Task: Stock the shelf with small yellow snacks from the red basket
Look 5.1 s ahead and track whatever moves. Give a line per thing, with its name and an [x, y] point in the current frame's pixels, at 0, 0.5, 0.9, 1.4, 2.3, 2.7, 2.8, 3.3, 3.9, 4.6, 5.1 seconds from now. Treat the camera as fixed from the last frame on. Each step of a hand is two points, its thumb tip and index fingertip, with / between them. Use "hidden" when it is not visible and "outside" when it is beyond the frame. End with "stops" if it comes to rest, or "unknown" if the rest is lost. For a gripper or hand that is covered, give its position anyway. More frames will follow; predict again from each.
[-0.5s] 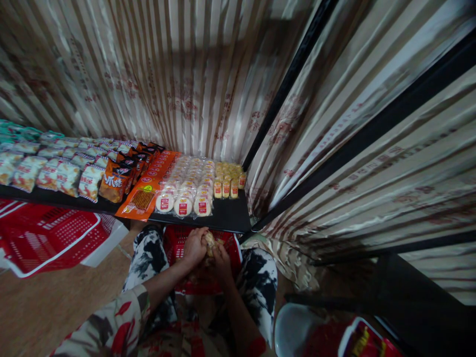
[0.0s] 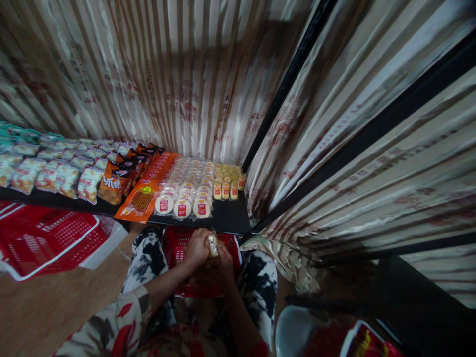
small yellow snack packet with red label: [213, 245] [217, 247] [219, 246] [223, 242] [222, 228] [223, 225] [223, 225] [222, 220] [226, 214] [227, 211] [228, 208]
left hand: [206, 241]/[214, 236] [210, 241]/[218, 240] [211, 241]/[220, 239] [215, 241]/[224, 236] [214, 235]/[218, 227] [218, 235]/[221, 227] [219, 233]/[220, 226] [219, 226]/[218, 218] [221, 220]/[223, 214] [223, 216]/[223, 209] [225, 213]/[224, 207]
right hand: [218, 245]/[211, 242] [223, 244]/[219, 238] [224, 241]/[219, 237] [229, 233]/[223, 232] [227, 224]/[223, 230] [227, 222]/[224, 233] [226, 222]/[224, 232] [229, 224]/[227, 222] [228, 224]/[228, 217] [228, 218]/[229, 214] [230, 215]/[230, 211]

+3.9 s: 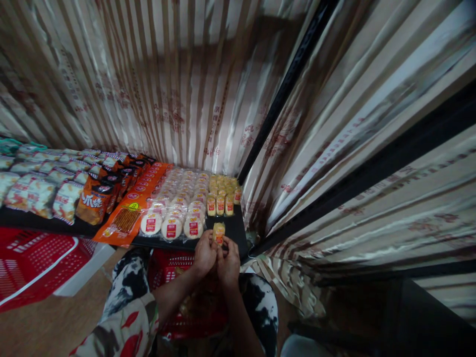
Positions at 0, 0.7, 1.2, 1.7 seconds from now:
small yellow snack packet with red label: [219, 234] [221, 230] [222, 227] [223, 224]
left hand: [214, 241]/[216, 233] [215, 236]/[216, 227] [218, 233]/[217, 225] [219, 230]/[219, 222]
right hand: [221, 247]/[221, 238] [221, 239]/[223, 233] [223, 236]/[224, 230] [224, 233]/[225, 227]

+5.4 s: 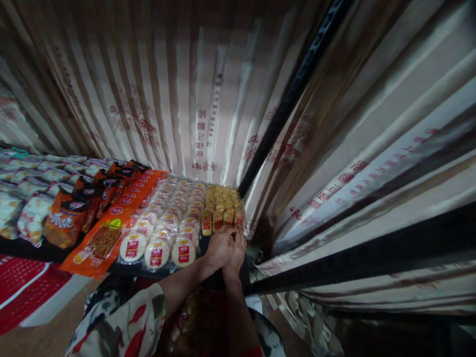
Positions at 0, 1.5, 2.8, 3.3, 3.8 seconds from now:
left hand: [230, 238]/[239, 231] [177, 283]/[187, 264] [180, 282]/[187, 262] [159, 284]/[167, 266] [155, 281]/[166, 262]
right hand: [232, 239]/[233, 227] [193, 248]/[200, 239] [189, 250]/[196, 240] [184, 257]/[190, 243] [183, 258]/[188, 244]

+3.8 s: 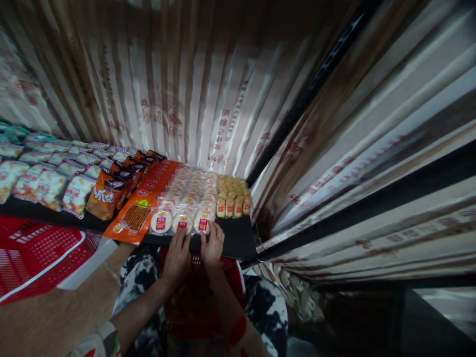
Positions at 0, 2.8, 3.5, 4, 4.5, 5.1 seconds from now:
small yellow snack packet with red label: hidden hidden [218, 274] [217, 274] [218, 267] [226, 260]
left hand: [183, 249]/[190, 235] [210, 294]/[215, 273] [209, 288]/[215, 271] [211, 279]/[215, 267] [212, 272]/[214, 259] [219, 264]/[222, 255]
right hand: [204, 232]/[208, 221] [221, 268]/[217, 267] [223, 269]/[224, 264] [222, 265]/[223, 262] [226, 260]/[225, 259] [229, 260]/[231, 255]

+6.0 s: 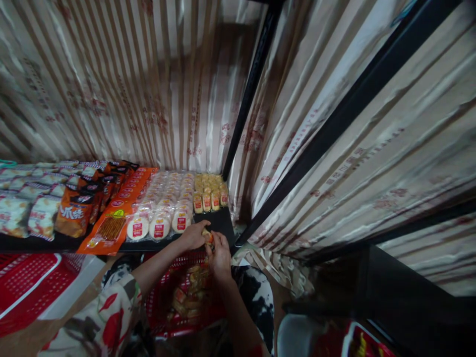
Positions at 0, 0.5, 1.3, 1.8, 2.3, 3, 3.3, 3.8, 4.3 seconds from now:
small yellow snack packet with red label: [209, 239] [214, 224] [224, 213] [223, 211] [222, 205] stops
left hand: [207, 237]/[210, 224] [213, 223]/[213, 213] [212, 215]/[216, 207] stops
right hand: [210, 246]/[210, 232] [215, 234]/[217, 223] [221, 217]/[225, 213] [221, 215]/[225, 209] [221, 208]/[224, 203] stops

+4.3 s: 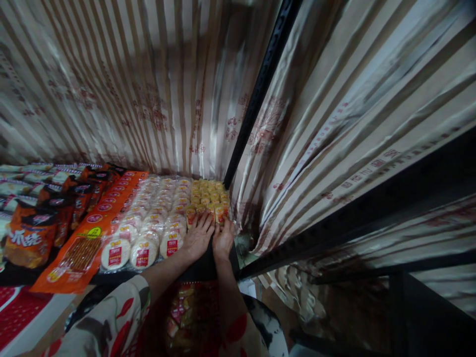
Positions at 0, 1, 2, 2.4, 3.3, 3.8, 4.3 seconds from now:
left hand: [211, 232]/[215, 223] [201, 242]/[199, 217] [177, 262]/[181, 244] [176, 262]/[181, 240] [140, 179]/[142, 177] [147, 176]/[149, 176] [174, 181]/[177, 181]
right hand: [220, 224]/[222, 216] [219, 223]/[222, 214] [187, 242]/[189, 232] [183, 241]/[185, 234] [162, 179]/[157, 177] [170, 175]/[167, 170] unknown

